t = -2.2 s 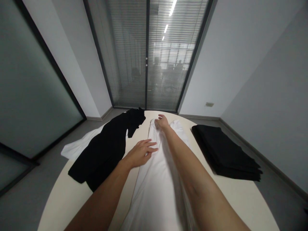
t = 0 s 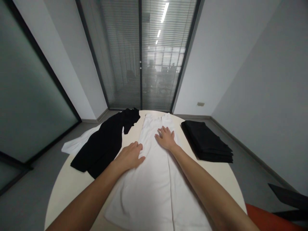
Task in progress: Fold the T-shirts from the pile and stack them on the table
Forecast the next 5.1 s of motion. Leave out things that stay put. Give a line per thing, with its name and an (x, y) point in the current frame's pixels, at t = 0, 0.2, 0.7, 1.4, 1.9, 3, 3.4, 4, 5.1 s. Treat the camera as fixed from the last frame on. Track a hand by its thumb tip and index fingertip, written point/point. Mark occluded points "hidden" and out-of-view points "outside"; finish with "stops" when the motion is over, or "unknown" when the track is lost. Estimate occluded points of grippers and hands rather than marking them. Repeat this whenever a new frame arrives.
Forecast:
white T-shirt: (155, 167) (156, 169) (156, 170) (161, 170) (162, 170) (163, 171) (162, 173) stops
left hand: (143, 157)/(141, 152) (138, 166)/(135, 163) (137, 181)/(136, 175) (146, 194)/(153, 193) (156, 194)/(153, 192) (158, 207)/(168, 209) (145, 178)/(141, 175) (145, 183)/(143, 178) (147, 200)/(151, 180)
right hand: (156, 135)/(158, 130) (154, 146)/(156, 138) (154, 155)/(154, 145) (154, 155)/(154, 146) (154, 155)/(154, 146) (155, 154)/(154, 148) (150, 155)/(152, 157) (155, 158)/(152, 150) (150, 137)/(154, 137)

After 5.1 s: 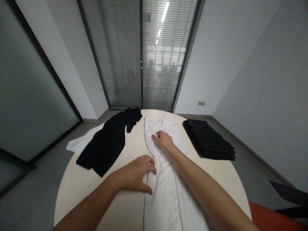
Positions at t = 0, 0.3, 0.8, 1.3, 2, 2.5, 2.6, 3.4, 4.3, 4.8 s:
white T-shirt: (165, 169) (166, 169) (168, 171) (169, 172) (168, 173) (167, 171) (166, 170) (163, 165) (161, 160) (162, 162)
left hand: (153, 196)/(156, 177) (152, 196)/(159, 164) (154, 210)/(165, 178) (160, 212)/(167, 192) outside/(173, 227) (160, 169)/(166, 159) (154, 162)/(156, 147) unknown
right hand: (153, 136)/(156, 136) (159, 127)/(159, 128) (159, 134)/(161, 127) (162, 139)/(162, 135) (164, 146)/(165, 140) (162, 133)/(162, 135) (158, 128)/(159, 131) (156, 120)/(158, 117) (149, 115)/(149, 115) (154, 117)/(150, 115)

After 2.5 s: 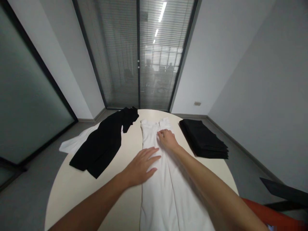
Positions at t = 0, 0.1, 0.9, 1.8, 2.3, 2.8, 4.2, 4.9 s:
white T-shirt: (163, 171) (162, 170) (159, 165) (157, 160) (158, 161) (159, 164) (166, 171) (163, 166)
left hand: (155, 169)/(161, 158) (150, 162)/(152, 147) unknown
right hand: (159, 132)/(158, 134) (155, 128)/(155, 131) (152, 120)/(155, 117) (145, 115)/(146, 115) (150, 117)/(147, 115) (145, 124)/(144, 119) (161, 137)/(161, 132) (162, 125)/(163, 126)

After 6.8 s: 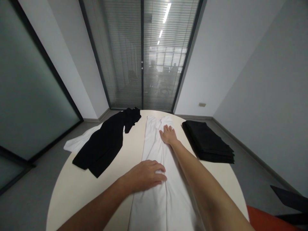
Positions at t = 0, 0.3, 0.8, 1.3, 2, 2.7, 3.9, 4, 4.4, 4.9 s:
white T-shirt: (163, 167) (161, 165) (162, 168) (161, 169) (162, 168) (162, 170) (161, 169) (161, 168) (162, 161) (163, 156)
left hand: (162, 182)/(165, 180) (156, 198)/(160, 196) (152, 205)/(161, 207) (157, 215)/(164, 225) (156, 200)/(160, 202) (156, 212)/(158, 198) outside (166, 224)/(166, 223) (164, 187)/(164, 184) (157, 177)/(157, 152)
right hand: (160, 131)/(164, 126) (163, 134)/(161, 130) (164, 157)/(160, 156) (170, 165)/(162, 165) (169, 178)/(164, 176) (172, 194)/(159, 177) (170, 186)/(166, 175) (169, 180)/(169, 177) (173, 204)/(171, 187) (166, 175)/(166, 173)

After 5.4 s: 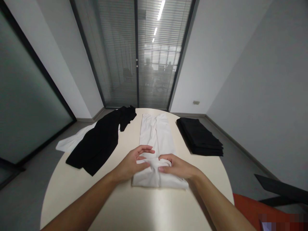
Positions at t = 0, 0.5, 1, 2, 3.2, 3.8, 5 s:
white T-shirt: (157, 151) (157, 150) (157, 165) (157, 155) (156, 148) (155, 138) (155, 141)
left hand: (152, 163)/(152, 149) (148, 168)/(145, 149) (140, 206)/(156, 172) (145, 159)/(144, 147) (143, 139)/(143, 130) (142, 125)/(143, 118) (138, 144)/(137, 140)
right hand: (158, 170)/(161, 170) (159, 158)/(160, 162) (162, 192)/(160, 196) (155, 156)/(159, 159) (155, 130)/(155, 132) (155, 115)/(154, 114) (165, 136)/(169, 135)

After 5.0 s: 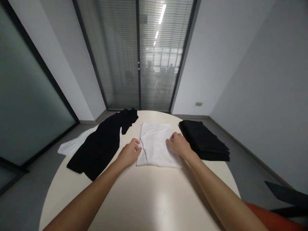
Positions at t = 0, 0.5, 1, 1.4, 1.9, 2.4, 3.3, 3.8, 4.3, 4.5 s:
white T-shirt: (157, 144) (157, 144) (157, 145) (157, 145) (157, 145) (158, 145) (156, 145) (156, 169) stops
left hand: (140, 147)/(139, 143) (139, 165)/(140, 162) (135, 166)/(135, 167) (138, 155)/(139, 152) (137, 150)/(137, 150) (135, 149)/(135, 152) (140, 165)/(140, 166) (142, 197)/(137, 197) (141, 146)/(143, 141) (142, 144)/(143, 141)
right hand: (167, 139)/(172, 138) (177, 170)/(177, 161) (182, 168)/(184, 165) (177, 161)/(178, 160) (176, 156)/(177, 158) (176, 148)/(174, 147) (168, 166)/(165, 167) (170, 199)/(167, 197) (171, 140)/(172, 135) (172, 139)/(172, 137)

